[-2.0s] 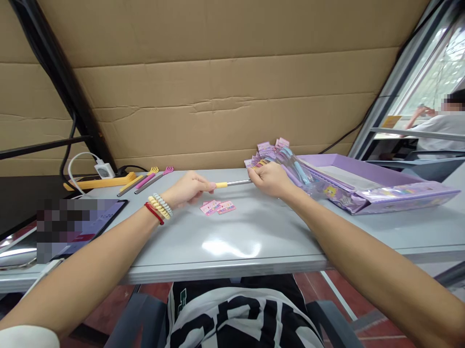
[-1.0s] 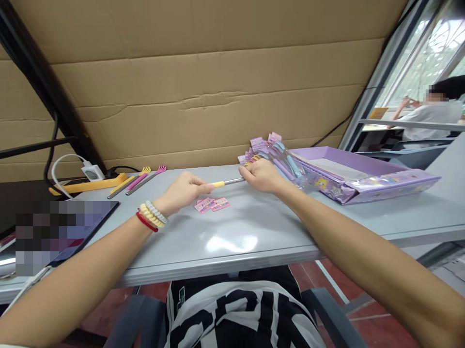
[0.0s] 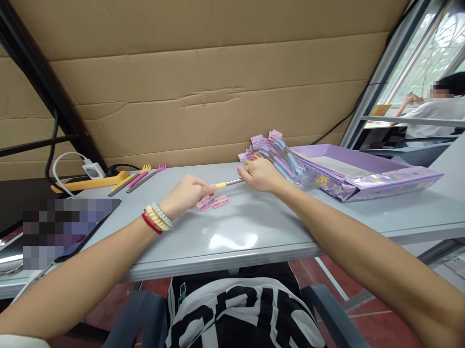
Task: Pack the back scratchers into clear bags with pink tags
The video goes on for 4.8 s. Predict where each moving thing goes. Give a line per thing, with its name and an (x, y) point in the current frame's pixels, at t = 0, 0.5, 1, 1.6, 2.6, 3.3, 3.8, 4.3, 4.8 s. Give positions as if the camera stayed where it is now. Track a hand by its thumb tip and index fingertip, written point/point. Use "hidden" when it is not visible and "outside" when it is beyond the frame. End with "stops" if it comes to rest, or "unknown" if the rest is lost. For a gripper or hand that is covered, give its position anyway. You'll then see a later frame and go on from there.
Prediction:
yellow telescopic back scratcher: (230, 183) (230, 184) (233, 185) (228, 186) (206, 173) (235, 172) (224, 178) (236, 177) (235, 178)
left hand: (217, 188)/(206, 201) (220, 190)/(212, 203) (220, 194)/(212, 202) (218, 189)/(209, 202) (202, 177)/(202, 183) (243, 197)/(239, 198) (240, 200)/(238, 206) stops
right hand: (238, 168)/(250, 185) (237, 170)/(250, 187) (238, 169)/(250, 187) (231, 176)/(248, 187) (223, 197)/(222, 188) (233, 107)/(236, 134) (202, 117)/(216, 141) (230, 107)/(237, 137) (233, 109)/(237, 142)

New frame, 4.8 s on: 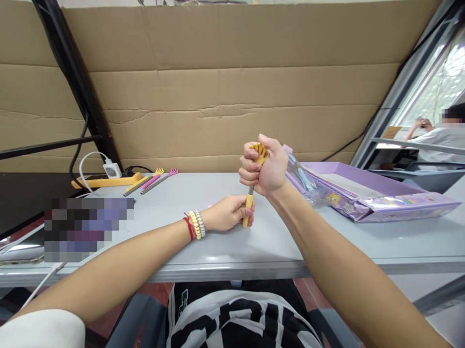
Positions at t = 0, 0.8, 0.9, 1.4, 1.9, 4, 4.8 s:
yellow telescopic back scratcher: (251, 189) (245, 183) (241, 181) (211, 180) (209, 188) (216, 187) (221, 170)
pink paper tag: (232, 210) (232, 210) (232, 210) (232, 210) (231, 209) (239, 202) (239, 202)
left hand: (255, 209)/(251, 216) (248, 200)/(243, 202) (244, 198)/(240, 198) (209, 184)/(205, 191) (207, 190)/(210, 194) (214, 190)/(220, 190) (209, 174)/(209, 177)
right hand: (257, 126)/(256, 155) (265, 135)/(253, 151) (266, 138)/(254, 153) (252, 188)/(254, 191) (229, 214)/(228, 208) (345, 186)/(354, 187) (260, 163)/(263, 166)

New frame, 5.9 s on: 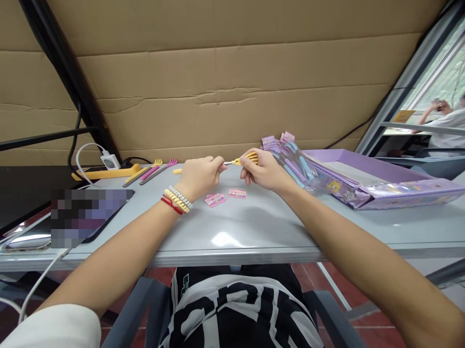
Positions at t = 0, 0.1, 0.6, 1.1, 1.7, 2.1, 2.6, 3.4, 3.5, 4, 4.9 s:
yellow telescopic back scratcher: (221, 164) (220, 164) (239, 142) (238, 145) (226, 170) (237, 149) (248, 148) (223, 159) (225, 147) (246, 142) (201, 169)
left hand: (223, 164)/(217, 167) (225, 166)/(218, 169) (178, 148)/(179, 151) (181, 152)/(182, 156) (228, 171)/(220, 176) (192, 157)/(189, 163) (172, 155)/(169, 163) (216, 159)/(205, 167) (186, 146)/(179, 161) (158, 142)/(155, 158) (203, 172)/(200, 177)
right hand: (240, 155)/(244, 162) (238, 157)/(241, 164) (337, 124)/(333, 129) (333, 131)/(330, 136) (240, 161)/(245, 170) (320, 128)/(318, 138) (374, 117)/(364, 137) (259, 139)/(257, 152) (311, 116)/(301, 135) (338, 117)/(336, 134) (314, 137)/(310, 145)

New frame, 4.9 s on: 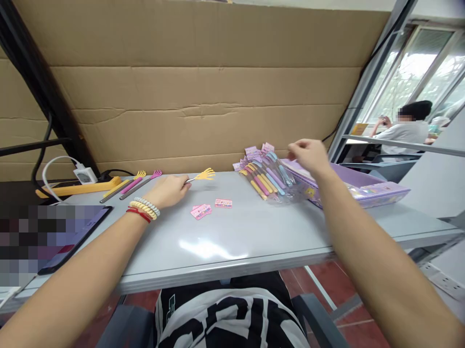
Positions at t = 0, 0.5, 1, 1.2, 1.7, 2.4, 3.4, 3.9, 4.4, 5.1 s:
yellow telescopic back scratcher: (187, 181) (184, 192) (185, 193) (186, 192) (180, 173) (202, 179) (239, 200) (240, 196) (236, 193) (239, 200)
clear plastic bag: hidden hidden hidden (330, 96) (221, 181) (221, 205) (213, 201) (213, 200) (212, 198) (209, 197)
left hand: (189, 184)/(186, 189) (190, 195)/(186, 195) (191, 197)/(187, 195) (191, 197)/(187, 195) (181, 176)/(181, 180) (202, 184)/(203, 179) (201, 200)/(208, 201) (199, 199)/(206, 201) (211, 208)/(222, 183) (193, 190)/(202, 173)
right hand: (289, 149)/(287, 155) (319, 181)/(327, 183) (329, 165)/(329, 165) (320, 135)/(324, 130) (227, 187)/(229, 185) (222, 197)/(220, 194) (231, 215)/(238, 199) (243, 203)/(237, 192) (237, 200)/(234, 188) (242, 206)/(236, 197)

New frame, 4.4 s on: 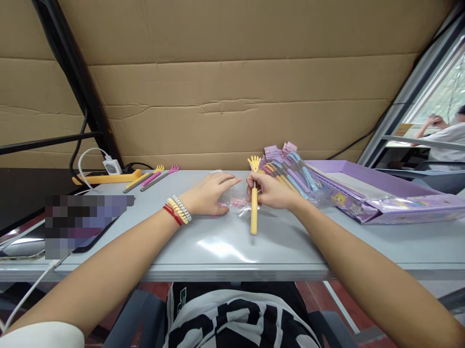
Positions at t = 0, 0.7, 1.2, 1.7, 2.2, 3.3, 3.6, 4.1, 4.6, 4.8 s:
yellow telescopic back scratcher: (254, 192) (257, 200) (255, 201) (257, 202) (261, 200) (267, 193) (267, 186) (281, 162) (260, 184) (253, 191)
clear plastic bag: (228, 196) (225, 195) (219, 193) (218, 194) (219, 191) (218, 197) (215, 203) (230, 171) (213, 160) (209, 165)
left hand: (226, 207)/(240, 182) (209, 186)/(219, 170) (187, 182)/(182, 182) (183, 182)/(183, 181) (185, 185)/(184, 183) (190, 182)/(190, 170) (200, 194)/(203, 192) (201, 200)/(198, 198) (217, 176)/(215, 175) (215, 170)/(211, 170)
right hand: (255, 200)/(252, 188) (260, 207)/(254, 197) (259, 208)/(253, 198) (263, 210)/(256, 201) (269, 206)/(260, 200) (271, 200)/(263, 188) (268, 193)/(266, 181) (268, 175)/(277, 164) (251, 191)/(249, 183) (248, 197)/(249, 184)

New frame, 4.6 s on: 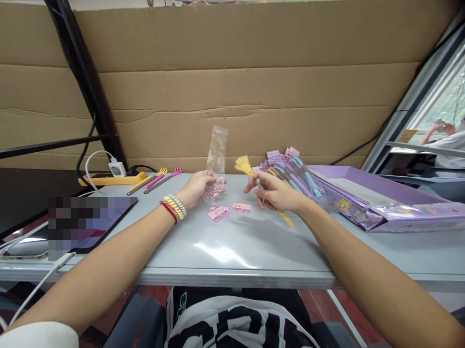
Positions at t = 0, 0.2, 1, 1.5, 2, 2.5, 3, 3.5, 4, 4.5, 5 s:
yellow telescopic back scratcher: (262, 189) (256, 195) (253, 198) (256, 192) (245, 194) (229, 182) (220, 179) (223, 175) (224, 171) (220, 171) (213, 169)
clear plastic bag: (216, 164) (212, 169) (206, 168) (216, 171) (216, 172) (205, 164) (195, 157) (216, 168) (220, 166) (217, 167) (208, 164)
left hand: (220, 180)/(217, 178) (218, 173)/(214, 173) (214, 171)/(209, 174) (221, 172)/(216, 175) (231, 177)/(229, 177) (220, 168)/(219, 169) (224, 173)/(221, 178) (240, 194)/(238, 196) (238, 184)/(236, 186) (237, 188)/(232, 183) (229, 183)/(225, 180)
right hand: (253, 195)/(251, 187) (250, 201)/(252, 189) (248, 203)/(247, 202) (250, 196)/(251, 199) (240, 196)/(237, 179) (241, 204)/(250, 210) (241, 213)/(234, 184) (237, 214)/(232, 181) (238, 213)/(233, 175) (236, 210)/(236, 173) (238, 206)/(234, 206)

